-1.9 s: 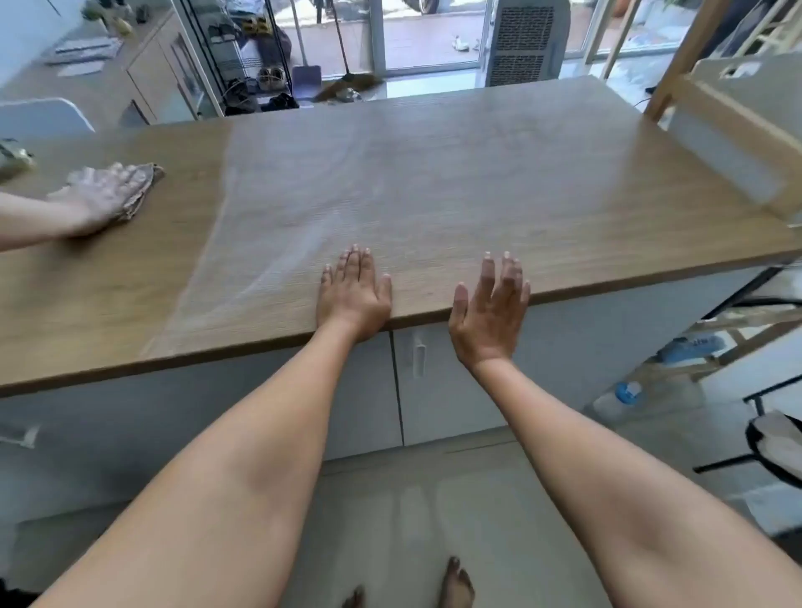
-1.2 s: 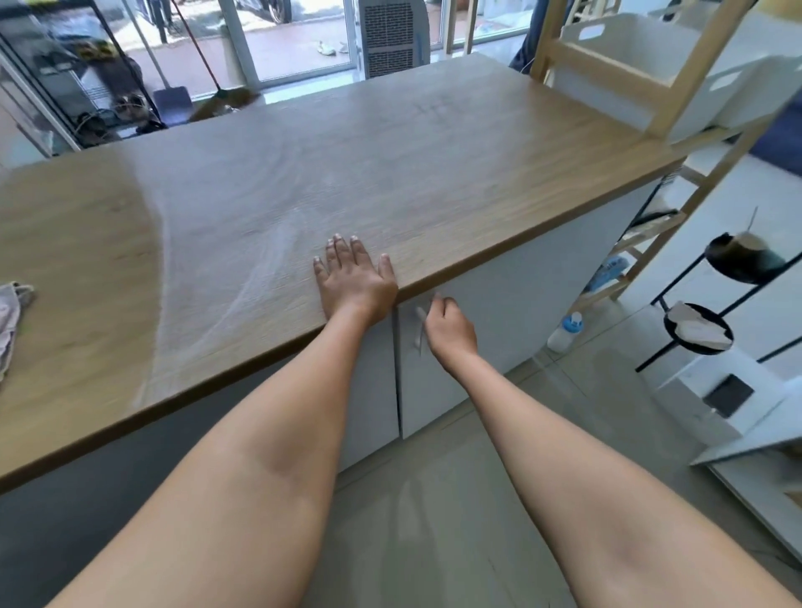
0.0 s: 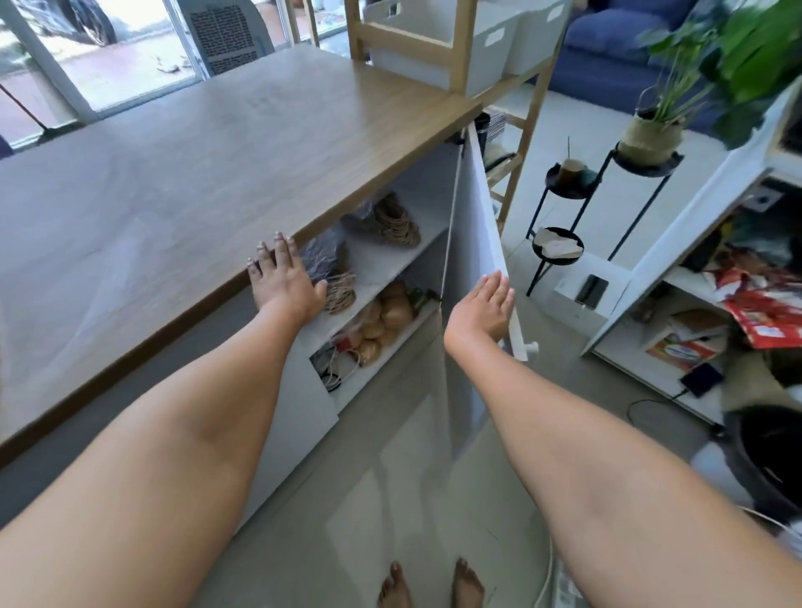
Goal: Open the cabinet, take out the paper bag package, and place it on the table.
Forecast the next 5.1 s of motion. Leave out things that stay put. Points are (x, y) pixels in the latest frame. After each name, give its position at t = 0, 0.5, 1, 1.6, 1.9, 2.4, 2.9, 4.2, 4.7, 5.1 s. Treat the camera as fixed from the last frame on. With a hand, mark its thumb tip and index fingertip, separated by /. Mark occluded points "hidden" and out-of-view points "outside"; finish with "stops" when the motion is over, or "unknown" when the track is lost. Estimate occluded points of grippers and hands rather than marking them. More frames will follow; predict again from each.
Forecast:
white cabinet door: (474, 270) (523, 280) (566, 257) (571, 236) stops
plastic package of small paper bags: (386, 216) (386, 216) (386, 216) (386, 216) (386, 216) (386, 216) (386, 216) (434, 234) (459, 242) (481, 217)
left hand: (324, 277)/(285, 236) (337, 284)/(294, 240) (417, 289)/(389, 243) (415, 272)/(387, 239) (413, 246)/(386, 221) (414, 231)/(382, 219) (388, 226)/(369, 237) (411, 233)/(413, 255) (445, 243)/(446, 259) (467, 215)/(458, 245)
right hand: (484, 297)/(493, 267) (575, 327)/(599, 277) (570, 301)/(585, 271) (502, 260)/(503, 246) (486, 230)/(489, 222) (468, 205)/(467, 203) (439, 205)/(441, 215) (446, 214)/(443, 245) (468, 234)/(465, 249) (494, 198)/(486, 225)

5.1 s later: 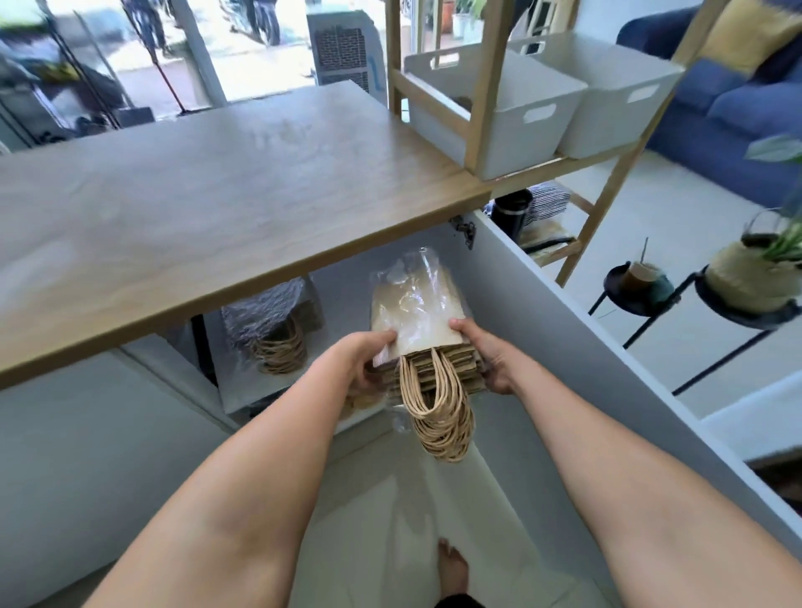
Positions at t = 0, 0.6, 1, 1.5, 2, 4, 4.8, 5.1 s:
plastic package of small paper bags: (422, 336) (411, 207) (352, 139) (335, 129) (338, 124) hidden hidden (289, 114)
plastic package of large paper bags: (269, 326) (269, 326) (269, 326) (269, 326) (269, 326) (276, 328) (303, 372) (317, 403)
left hand: (404, 329)/(391, 358) (385, 195)/(359, 230) (327, 133)/(311, 172) (301, 120)/(300, 144) (291, 103)/(279, 136) unknown
right hand: (445, 319)/(437, 343) (460, 180)/(459, 221) (374, 111)/(381, 149) (356, 95)/(364, 126) (375, 96)/(389, 121) (303, 293)/(318, 301) (335, 356)/(345, 369) (351, 385)/(355, 395)

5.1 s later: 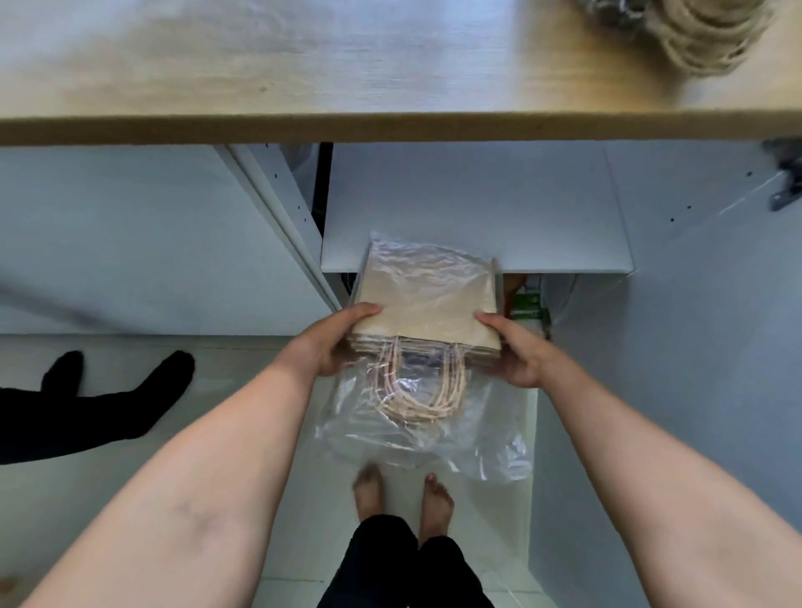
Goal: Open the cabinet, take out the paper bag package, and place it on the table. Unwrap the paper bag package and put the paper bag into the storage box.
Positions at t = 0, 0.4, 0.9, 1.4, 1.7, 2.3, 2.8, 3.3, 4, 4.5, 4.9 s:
plastic package of small paper bags: (670, 19) (670, 19) (670, 19) (670, 19) (670, 19) (670, 19) (670, 19) (670, 19) outside outside outside
plastic package of large paper bags: (424, 320) (395, 370) (430, 475) hidden hidden outside outside outside stops
left hand: (386, 313)/(382, 325) (361, 322)/(352, 343) (432, 281)/(420, 304) unknown
right hand: (471, 318)/(468, 330) (473, 340)/(470, 358) (665, 387)/(725, 486) unknown

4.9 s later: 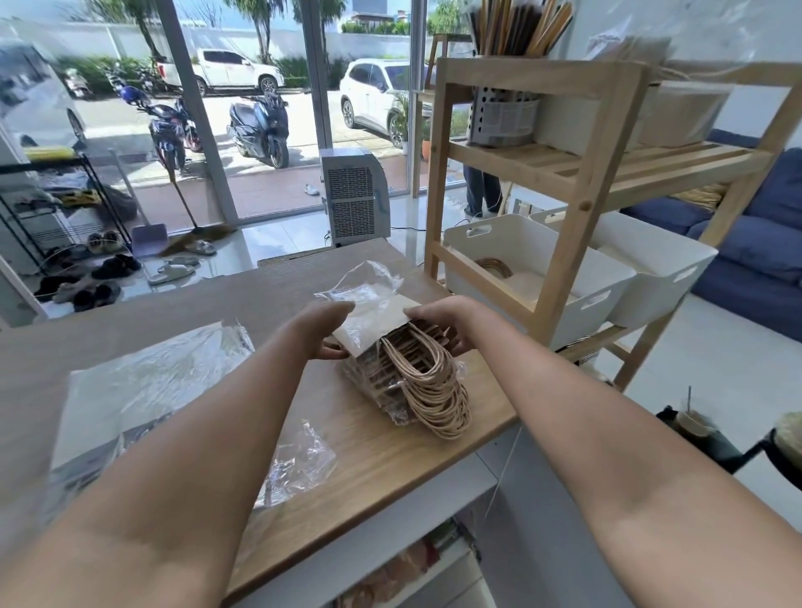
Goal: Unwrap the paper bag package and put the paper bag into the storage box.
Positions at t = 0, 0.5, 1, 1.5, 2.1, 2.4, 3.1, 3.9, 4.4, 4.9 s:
plastic package of small paper bags: (388, 349) (376, 348) (374, 351) (371, 360) (335, 337) stops
stack of small brown paper bags: hidden (390, 323) (395, 326) (412, 324) (545, 319) (540, 348) (486, 366) (458, 362) (464, 367) (468, 372)
left hand: (356, 305)/(349, 314) (346, 305)/(345, 319) (353, 326)/(349, 321) (354, 322)/(348, 321) (432, 259)/(399, 231) (498, 357)/(522, 265) (477, 366)/(464, 328) (453, 372)/(437, 326) (453, 373)/(443, 335) (455, 380)/(445, 333)
right hand: (403, 309)/(421, 333) (377, 304)/(394, 325) (379, 312)/(397, 337) (415, 318)/(425, 328) (576, 330)/(582, 306) (577, 374)/(578, 313) (528, 384)/(555, 317) (488, 293)/(504, 265) (483, 338)/(486, 332) (499, 348)/(504, 351)

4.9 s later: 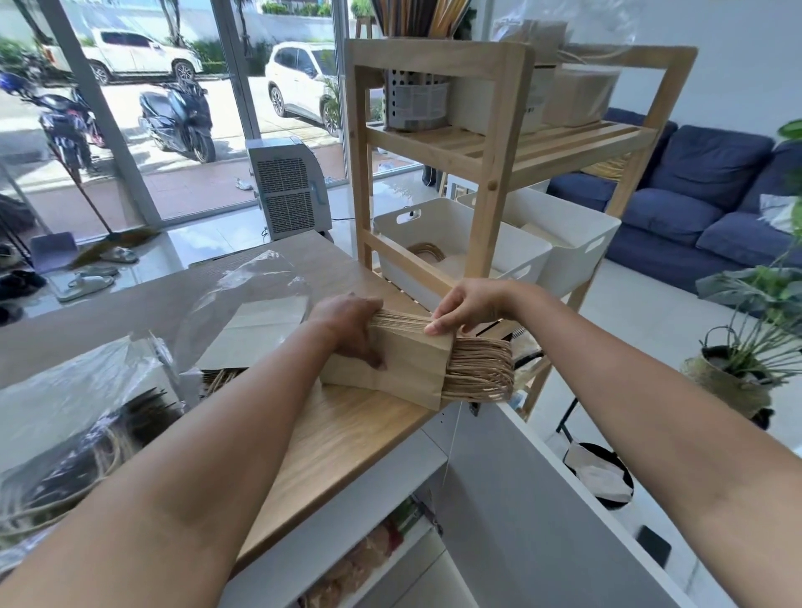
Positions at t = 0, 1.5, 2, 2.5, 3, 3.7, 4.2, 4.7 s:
stack of small brown paper bags: (399, 357) (400, 359) (385, 317) (390, 335) (390, 342) (553, 346) (634, 311) (595, 232)
left hand: (387, 367)/(375, 321) (387, 375)/(375, 329) (382, 328)/(362, 304) (396, 344)/(374, 327) (367, 361)/(364, 321) (523, 335)/(515, 313) (608, 289)/(582, 299) (575, 213)/(580, 227)
right hand: (425, 331)/(430, 333) (434, 314)/(437, 334) (455, 334)/(485, 280) (426, 320)/(419, 285) (431, 336)/(424, 297) (599, 340)/(585, 309) (670, 289)/(661, 300) (623, 218)/(620, 229)

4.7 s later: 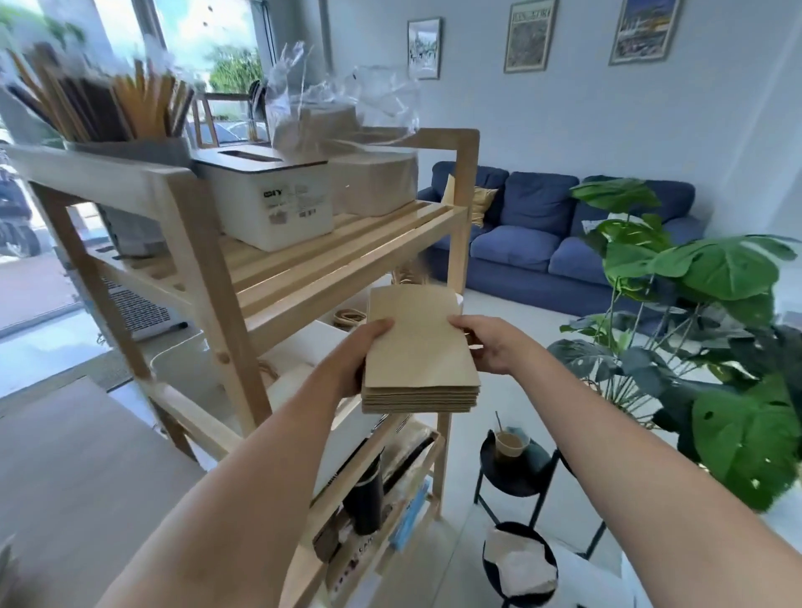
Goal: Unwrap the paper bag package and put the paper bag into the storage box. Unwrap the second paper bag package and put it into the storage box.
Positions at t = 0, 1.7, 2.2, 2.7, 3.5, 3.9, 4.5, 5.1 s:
stack of small brown paper bags: (417, 347) (401, 313) (400, 313) (406, 314) (402, 340) stops
left hand: (394, 325)/(405, 338) (389, 310)/(373, 346) (392, 347)/(394, 332) (400, 301)/(374, 313) (327, 486)/(301, 478) outside outside outside
right hand: (446, 321)/(447, 334) (469, 301)/(452, 303) (466, 302)/(453, 304) (466, 300)/(450, 312) (386, 455)/(376, 469) outside outside outside

